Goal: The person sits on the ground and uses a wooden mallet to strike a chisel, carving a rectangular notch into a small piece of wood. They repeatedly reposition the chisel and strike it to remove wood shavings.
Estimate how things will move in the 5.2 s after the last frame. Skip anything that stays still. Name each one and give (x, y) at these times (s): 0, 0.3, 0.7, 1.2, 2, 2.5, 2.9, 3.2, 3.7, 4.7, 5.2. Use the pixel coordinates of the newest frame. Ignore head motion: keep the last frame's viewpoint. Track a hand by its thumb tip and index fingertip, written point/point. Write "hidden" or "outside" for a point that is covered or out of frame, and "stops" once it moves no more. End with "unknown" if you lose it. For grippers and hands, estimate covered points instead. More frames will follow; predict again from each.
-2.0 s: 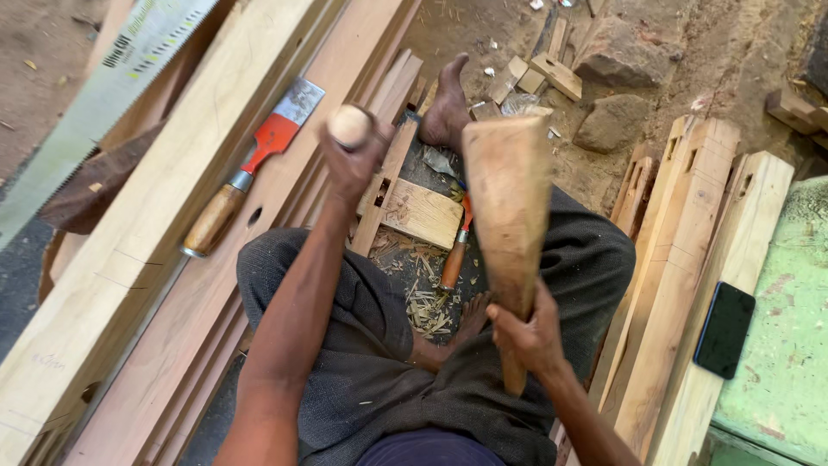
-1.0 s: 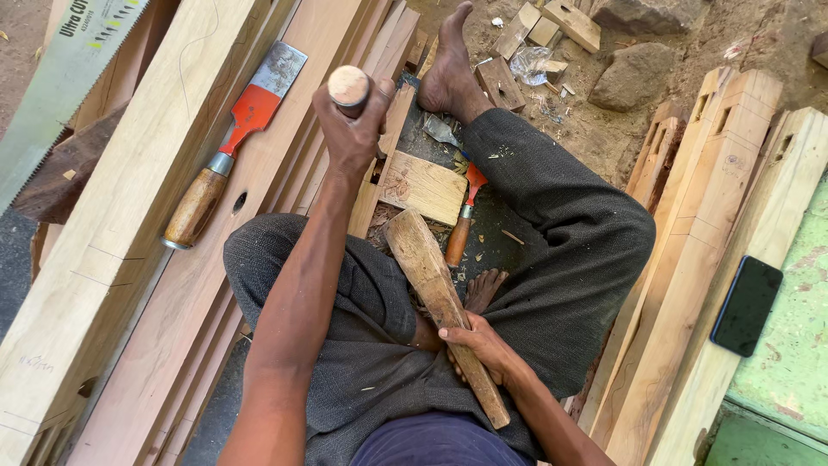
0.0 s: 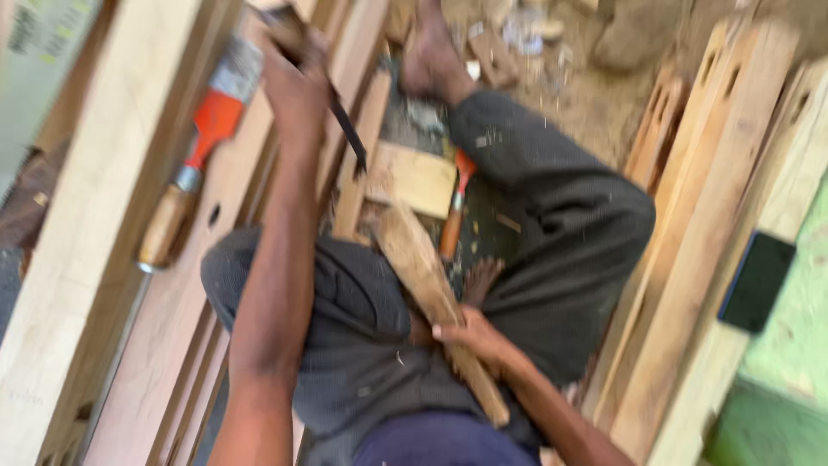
narrow chisel with dark handle: (317, 80) (310, 85) (332, 103) (342, 58) (318, 87) (317, 130) (284, 97) (330, 131) (323, 144) (389, 123) (400, 143)
small wood piece with rectangular notch: (361, 162) (361, 162) (361, 162) (361, 162) (361, 162) (361, 162) (361, 162) (361, 162) (357, 104) (337, 152) (349, 143)
left hand: (319, 26)/(294, 31) (333, 42)/(306, 43) (365, 84)/(355, 85) (378, 51)/(363, 65) (352, 73)/(330, 71) (337, 62)/(328, 94) (308, 60)/(280, 60) (367, 120)/(351, 119) (368, 173)/(348, 162) (337, 181)/(327, 186) (334, 178)/(332, 181)
right hand: (437, 330)/(436, 309) (434, 328)/(438, 310) (433, 328)/(437, 311) (429, 333)/(429, 314) (429, 326)/(427, 311) (437, 323)/(430, 309) (436, 306)/(443, 302) (401, 194)/(414, 119) (334, 164)/(317, 132) (368, 105)/(367, 69) (375, 125)/(372, 99)

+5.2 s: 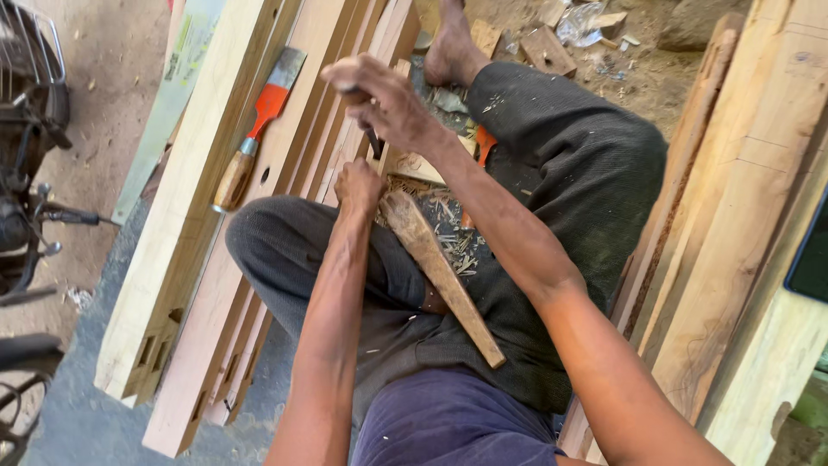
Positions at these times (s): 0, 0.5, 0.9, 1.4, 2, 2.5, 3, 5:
narrow chisel with dark handle: (365, 116) (380, 79) (376, 83) (363, 99) (361, 110) (362, 118) (448, 37) hidden
small wood piece with rectangular notch: (382, 149) (379, 144) (381, 144) (382, 145) (385, 150) (383, 155) (375, 128) (378, 144)
right hand: (343, 104)/(330, 80) (368, 79)/(367, 36) (372, 62)/(372, 34) (364, 95)/(355, 55) (374, 112)/(367, 86) (354, 116)/(345, 87) (494, 19)/(505, 11) unknown

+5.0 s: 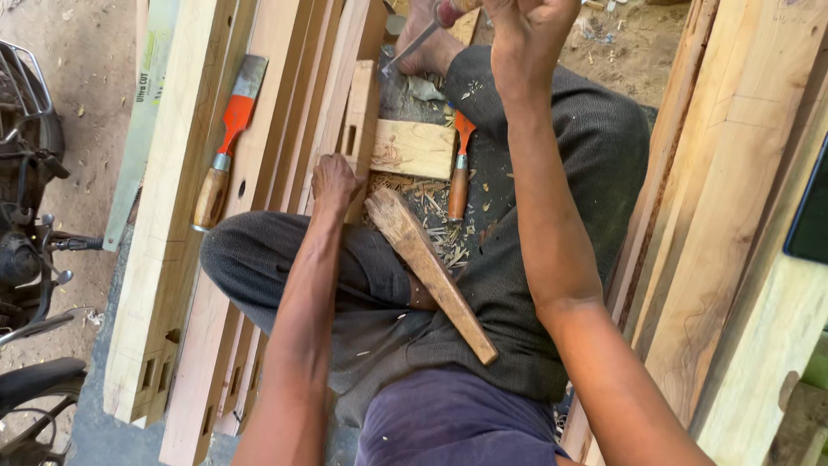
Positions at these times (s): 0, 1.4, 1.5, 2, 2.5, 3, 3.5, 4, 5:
narrow chisel with dark handle: hidden (366, 106) (370, 108) (406, 145) stops
orange chisel with orange-brown handle: (461, 163) (461, 163) (461, 163) (461, 163) (490, 152) (460, 169) (371, 146) (379, 141) (471, 143)
left hand: (360, 178)/(343, 176) (276, 89)/(274, 85) (265, 86)/(263, 83) (303, 97)/(304, 96) (321, 107)/(324, 111) (374, 117)/(367, 113) (346, 108)/(356, 104) (324, 78)/(347, 115) (306, 82)/(275, 67)

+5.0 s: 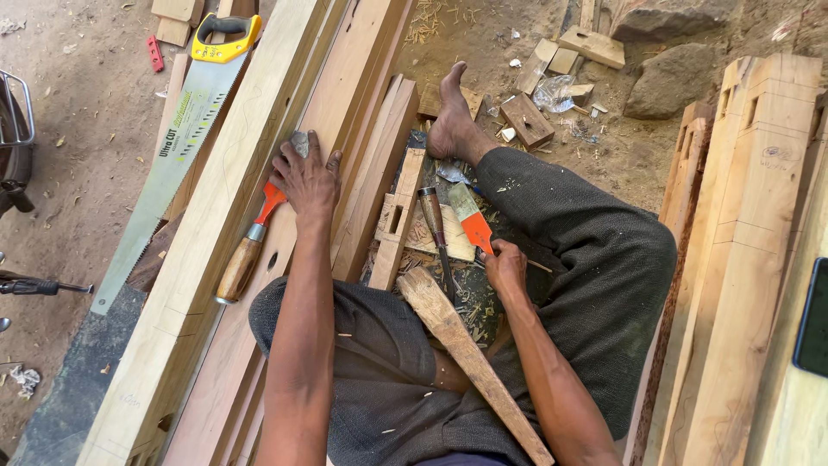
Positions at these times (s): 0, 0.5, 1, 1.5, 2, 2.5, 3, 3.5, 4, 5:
wooden mallet: (467, 356) (467, 356) (467, 356) (467, 356) (467, 356) (494, 346) (504, 342) (683, 251) (467, 164) (629, 225)
orange chisel with orange-brown handle: (479, 236) (479, 235) (510, 218) (380, 174) (327, 183) (328, 181) (330, 188) (334, 190) (353, 202) (356, 190)
left hand: (338, 152)/(310, 132) (340, 156)/(305, 140) (484, 264)/(478, 197) (411, 184)/(395, 166) (390, 184)/(384, 175) (392, 159)/(390, 162) (404, 180)/(398, 172) (410, 178)/(395, 153) (422, 181)/(422, 170) (429, 177)/(427, 170)
right hand: (484, 255)/(487, 248) (481, 254)/(485, 246) (499, 210)/(496, 204) (458, 252)/(451, 257) (460, 334)/(470, 296) (487, 364)/(492, 331) (504, 381)/(510, 348) (576, 271)/(604, 222) (514, 251)/(534, 186) (609, 217)/(604, 194)

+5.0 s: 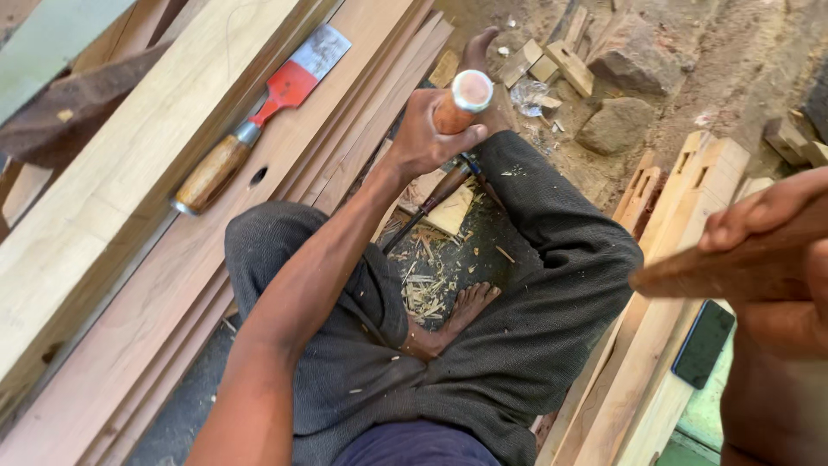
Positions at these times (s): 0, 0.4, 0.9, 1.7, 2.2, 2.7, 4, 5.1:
wooden mallet: (770, 259) (583, 145) (629, 173) (811, 349) (632, 187) (801, 338) (758, 324) (552, 200)
orange chisel with orange-brown handle: (455, 113) (461, 100) (469, 120) (475, 69) (481, 127) (480, 130) (465, 126) (453, 106)
left hand: (484, 134)/(475, 124) (489, 125)/(473, 92) (490, 142)/(484, 130) (505, 102)/(493, 85) (499, 146)/(492, 132) (498, 142)/(497, 129) (490, 147)/(483, 135) (490, 129)/(475, 106)
right hand: (744, 245)/(719, 222) (577, 260)/(608, 203) (566, 255)/(588, 213) (565, 237)/(596, 189) (567, 255)/(610, 209) (696, 254)/(728, 203) (696, 307)/(680, 273) (517, 287)/(530, 257)

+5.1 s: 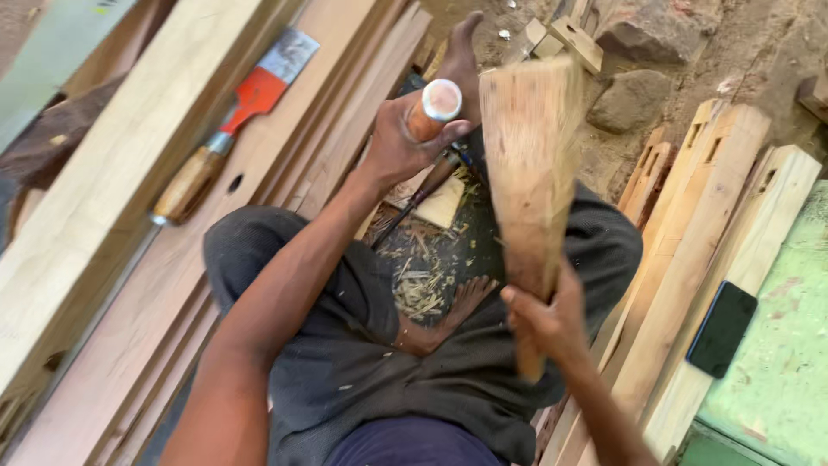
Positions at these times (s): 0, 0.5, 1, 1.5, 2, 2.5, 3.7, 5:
wooden mallet: (532, 201) (461, 310) (412, 324) (428, 308) (432, 297) (448, 299) (474, 291) (506, 281)
orange chisel with orange-brown handle: (427, 119) (365, 92) (358, 132) (410, 135) (417, 100) (420, 116) (359, 60) (391, 141)
left hand: (464, 137)/(449, 117) (398, 92)/(382, 97) (378, 105)/(366, 102) (451, 142)/(431, 135) (445, 118)/(429, 101) (445, 127)/(430, 87) (412, 52)/(385, 25) (436, 132)/(417, 124)
right hand: (508, 291)/(522, 259) (458, 339)/(453, 330) (428, 356)/(424, 332) (425, 345)/(423, 335) (434, 337)/(430, 330) (452, 328)/(445, 325) (479, 325)/(468, 327) (493, 343)/(494, 313)

